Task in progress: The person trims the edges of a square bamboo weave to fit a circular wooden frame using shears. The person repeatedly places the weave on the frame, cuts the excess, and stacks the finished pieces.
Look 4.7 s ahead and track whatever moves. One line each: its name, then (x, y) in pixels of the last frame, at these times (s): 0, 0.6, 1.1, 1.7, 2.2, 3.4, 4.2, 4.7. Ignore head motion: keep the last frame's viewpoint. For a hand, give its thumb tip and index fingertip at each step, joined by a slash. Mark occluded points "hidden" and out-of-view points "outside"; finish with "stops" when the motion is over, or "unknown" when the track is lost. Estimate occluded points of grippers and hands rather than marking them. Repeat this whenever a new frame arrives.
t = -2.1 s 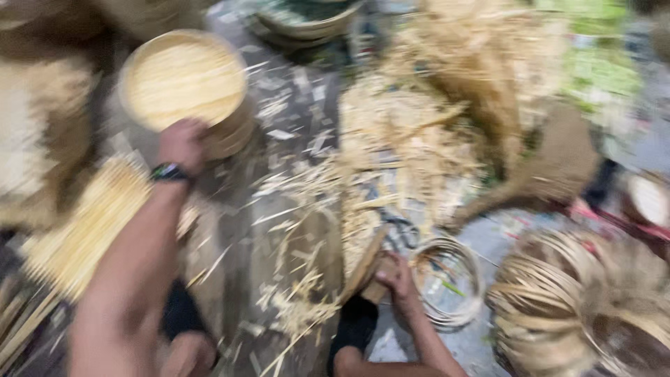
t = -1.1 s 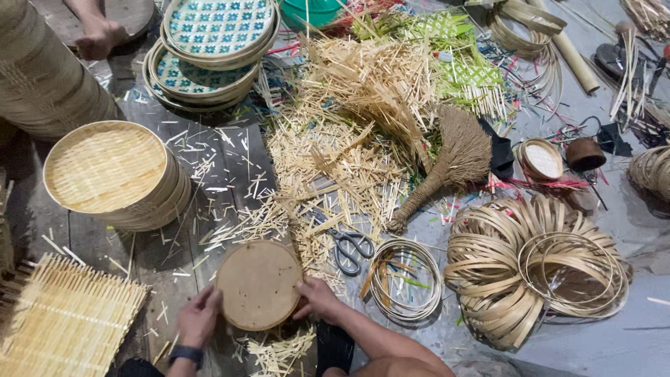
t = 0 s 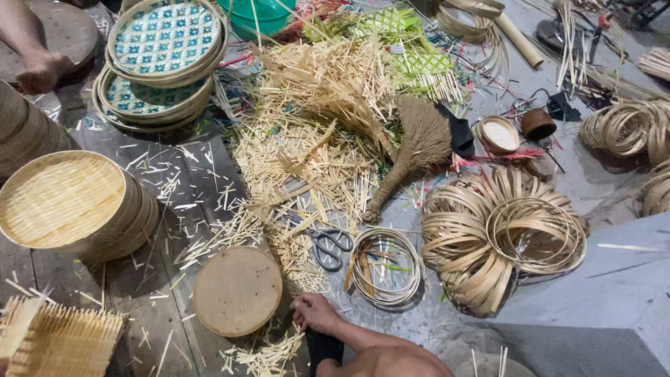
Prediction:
woven bamboo mat: (26, 337) (239, 303) (236, 301) (241, 298) (231, 304) stops
thin bamboo hoop: hidden hidden hidden hidden hidden (379, 262) (380, 266) (315, 296)
left hand: (218, 344)/(212, 314) (255, 354)/(254, 330) (200, 327)/(194, 333) (209, 320)/(184, 321) (159, 333)/(118, 341) (170, 347)/(138, 347) (175, 342)/(148, 337) (256, 280)/(254, 270)
right hand: (296, 302)/(293, 309) (276, 288)/(289, 284) (279, 284)/(283, 278) (372, 298)/(380, 291) (399, 277)/(400, 270) (378, 292)/(386, 275) (400, 282)/(404, 282) (354, 258)/(353, 255)

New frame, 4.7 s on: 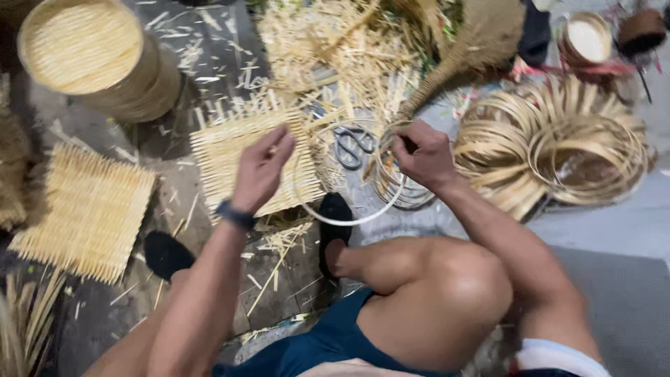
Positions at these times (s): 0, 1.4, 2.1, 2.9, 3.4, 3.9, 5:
thin bamboo hoop: (348, 171) (250, 185) (245, 172) (253, 175) stops
left hand: (289, 141)/(287, 133) (185, 153)/(194, 168) (190, 169)/(192, 170) (212, 188)/(204, 184) (214, 189)/(208, 186) (212, 187)/(208, 186) (209, 166)/(200, 160)
right hand: (398, 138)/(397, 134) (288, 121)/(285, 145) (288, 156)/(291, 151) (291, 159)/(293, 153) (292, 160)/(293, 154) (294, 160)/(297, 156) (279, 164)/(279, 146)

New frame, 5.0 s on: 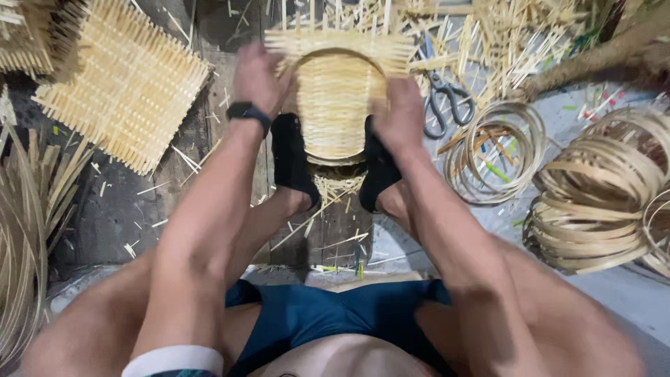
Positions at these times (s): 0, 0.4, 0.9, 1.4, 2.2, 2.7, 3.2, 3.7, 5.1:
round wooden mold with handle: hidden hidden hidden hidden hidden (356, 109) (320, 117) (326, 110) (334, 130)
woven bamboo mat: (337, 97) (347, 92) (341, 92) (342, 93) (343, 104) (357, 118) (322, 115) (328, 106) (333, 127)
thin bamboo hoop: (337, 105) (345, 100) (340, 101) (340, 101) (340, 111) (353, 115) (320, 119) (328, 112) (332, 132)
metal shears: (440, 90) (440, 90) (440, 90) (440, 90) (440, 90) (440, 90) (428, 106) (421, 148) (399, 112)
left hand: (291, 74)/(283, 61) (337, 43)/(337, 43) (339, 41)/(337, 45) (339, 41)/(330, 56) (338, 42)/(325, 62) (342, 142)/(345, 128) (352, 128)/(292, 90) (347, 140)/(330, 80) (339, 167)/(356, 107)
right hand: (376, 105)/(384, 81) (314, 158)/(316, 112) (359, 50)/(354, 37) (373, 54)/(368, 56) (381, 62)/(378, 87) (484, 134)/(490, 132) (425, 137)/(447, 119) (409, 180)/(414, 178) (418, 126)/(422, 115)

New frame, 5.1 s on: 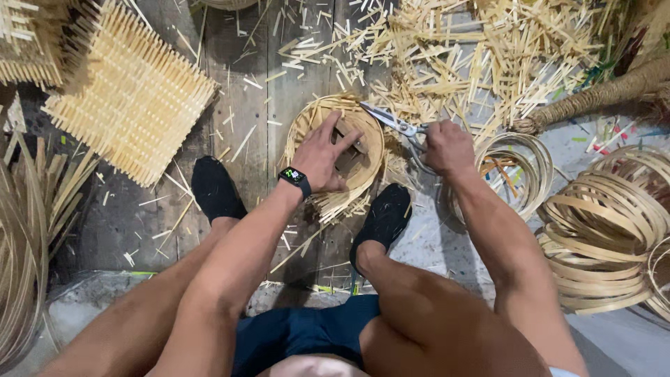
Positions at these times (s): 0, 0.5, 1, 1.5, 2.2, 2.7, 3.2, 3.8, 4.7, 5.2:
woven bamboo mat: (336, 153) (329, 141) (327, 147) (326, 147) (330, 145) (327, 146) (330, 148) (333, 153) (330, 154) (329, 159)
metal shears: (408, 131) (408, 130) (400, 128) (404, 132) (400, 129) (400, 129) (401, 131) (387, 126) (397, 133) (396, 127)
left hand: (343, 188)/(361, 129) (366, 162)/(340, 114) (348, 176)/(351, 138) (360, 151)/(312, 113) (348, 176)/(354, 124) (363, 160)/(341, 123) (359, 170)/(348, 125) (345, 188)/(362, 147) (341, 183)/(345, 127) (334, 188)/(352, 138)
right hand: (428, 144)/(432, 133) (418, 142)/(428, 129) (408, 145)/(427, 132) (416, 146)/(433, 135) (413, 143)/(423, 132) (417, 142)/(422, 129) (415, 142)/(426, 132) (402, 146)/(412, 125) (416, 152)/(424, 143) (413, 143)/(424, 141)

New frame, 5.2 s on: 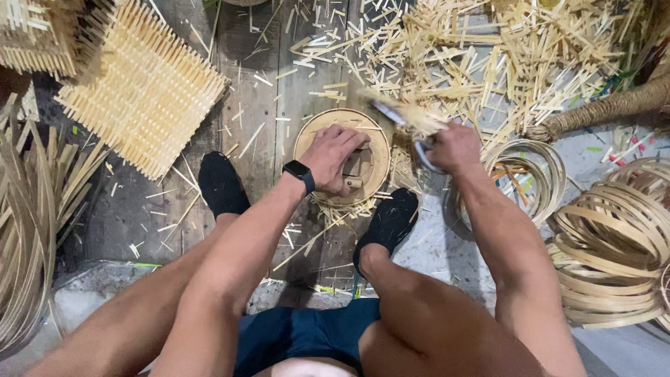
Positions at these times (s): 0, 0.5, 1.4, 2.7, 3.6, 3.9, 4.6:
round wooden mold with handle: (341, 157) (351, 162) (355, 166) (339, 141) (412, 153) (423, 154) (412, 161)
woven bamboo mat: (341, 157) (351, 162) (354, 166) (339, 142) (316, 129) (311, 127) outside
thin bamboo hoop: (341, 157) (351, 162) (354, 166) (339, 142) (316, 129) (311, 127) outside
metal shears: (412, 128) (469, 110) stops
left hand: (346, 187)/(366, 137) (347, 123)/(329, 105) (330, 121)/(323, 114) (310, 163)/(305, 157) (273, 97)/(278, 108) (361, 144)/(341, 120) outside
right hand: (428, 144)/(439, 143) (420, 146)/(434, 135) (391, 168)/(396, 169) (389, 162)/(401, 146) (462, 163)/(426, 139) (468, 166)/(435, 144) (456, 172)/(429, 149)

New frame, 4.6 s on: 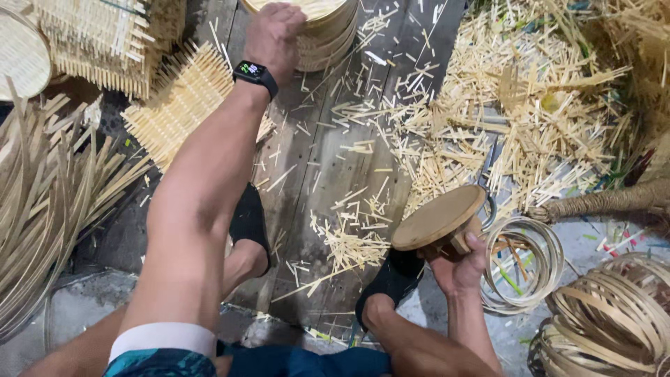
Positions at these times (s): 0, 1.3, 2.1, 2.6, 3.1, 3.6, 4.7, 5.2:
round wooden mold with handle: (440, 219) (361, 179) (359, 204) hidden hidden hidden hidden hidden
woven bamboo mat: (295, 3) hidden hidden hidden hidden hidden (312, 6) hidden
thin bamboo hoop: (295, 3) hidden hidden hidden hidden hidden (312, 6) hidden
woven bamboo mat: (188, 107) (188, 107) (347, 161) (369, 177) (368, 173) (369, 176) (362, 168) (362, 168)
thin bamboo hoop: hidden hidden hidden hidden hidden hidden (557, 284) (483, 239)
left hand: (293, 30)/(304, 19) (268, 150)/(257, 125) (329, 210)/(337, 206) (326, 175)/(319, 167) (314, 193)/(309, 172) (323, 172)/(315, 162) (303, 157)/(273, 135) (377, 173)/(399, 185)
right hand: (472, 236)/(447, 211) (407, 210)/(393, 214) (439, 209)/(416, 208) (408, 199)/(412, 191) (408, 198)/(414, 191) (409, 198)/(414, 191) (548, 292)/(555, 289) (484, 338)/(480, 320)

